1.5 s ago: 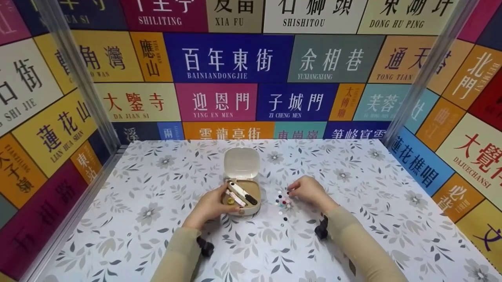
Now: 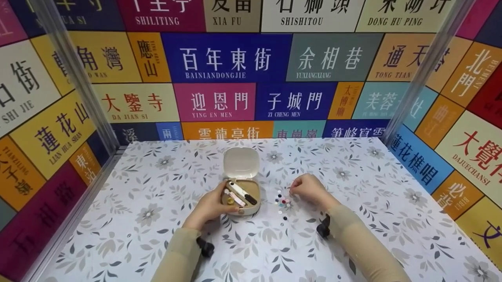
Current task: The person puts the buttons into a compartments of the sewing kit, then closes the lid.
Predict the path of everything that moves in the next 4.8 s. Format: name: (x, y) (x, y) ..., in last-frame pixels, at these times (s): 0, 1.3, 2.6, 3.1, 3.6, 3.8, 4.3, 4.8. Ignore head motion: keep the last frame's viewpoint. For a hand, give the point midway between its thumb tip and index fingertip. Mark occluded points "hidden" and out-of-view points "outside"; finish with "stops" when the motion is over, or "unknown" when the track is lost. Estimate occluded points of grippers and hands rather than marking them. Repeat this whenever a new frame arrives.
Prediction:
small dark brown button: (289, 190) (289, 185) (286, 181) (284, 181) (280, 181) (278, 179) (275, 180) (270, 179)
right hand: (296, 188) (294, 179) (292, 176) (289, 175) (285, 175) (283, 174) (280, 174) (276, 174)

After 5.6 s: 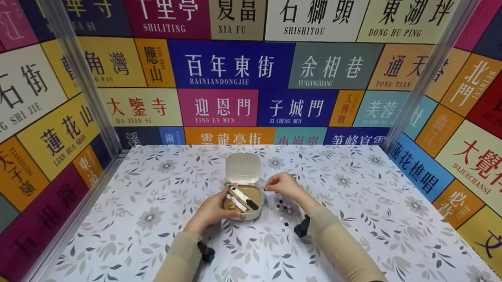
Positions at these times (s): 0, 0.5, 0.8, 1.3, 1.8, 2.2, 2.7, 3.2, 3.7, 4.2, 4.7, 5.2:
small dark brown button: (265, 190) (261, 192) (259, 195) (257, 198) stops
right hand: (270, 184) (266, 187) (264, 189) (262, 192) (261, 194) (261, 194) (261, 192) (272, 184) (284, 186) (293, 196) (294, 200) (293, 202)

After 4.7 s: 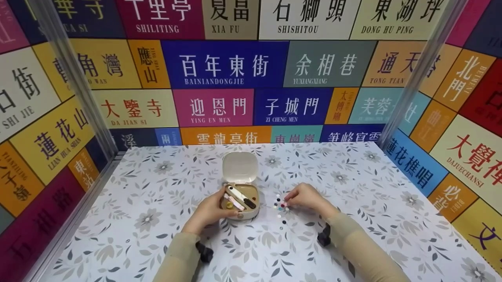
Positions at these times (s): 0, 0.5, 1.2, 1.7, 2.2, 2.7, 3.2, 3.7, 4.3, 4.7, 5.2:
small pale pink button: (286, 209) (286, 209) (285, 205) (285, 205) (285, 203) (286, 201) (286, 199) (287, 194) stops
right hand: (291, 198) (290, 200) (289, 201) (291, 202) (291, 200) (291, 198) (292, 195) (292, 190) (290, 187) stops

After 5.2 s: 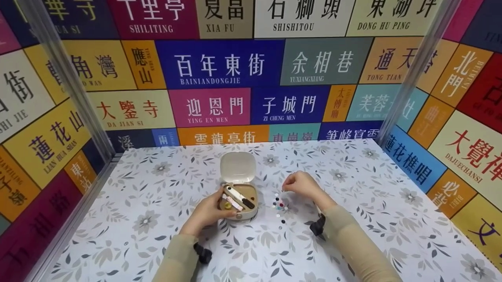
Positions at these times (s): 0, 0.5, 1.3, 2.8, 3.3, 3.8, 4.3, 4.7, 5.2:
small pale pink button: (282, 190) (279, 190) (276, 188) (265, 187) (263, 188) (259, 189) (256, 191) (254, 192) (252, 194)
right hand: (288, 185) (285, 185) (281, 183) (270, 182) (268, 183) (265, 184) (261, 186) (259, 188) (257, 190)

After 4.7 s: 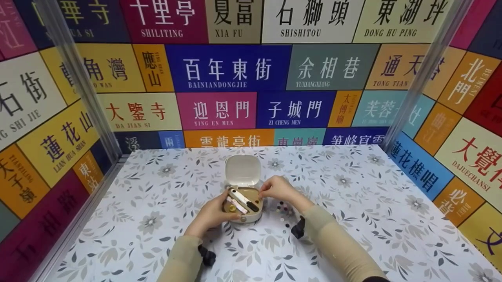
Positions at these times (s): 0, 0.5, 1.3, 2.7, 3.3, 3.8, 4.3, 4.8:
right hand: (264, 192) (262, 193) (262, 193) (261, 193) (269, 188) (281, 190) (291, 197) (293, 200)

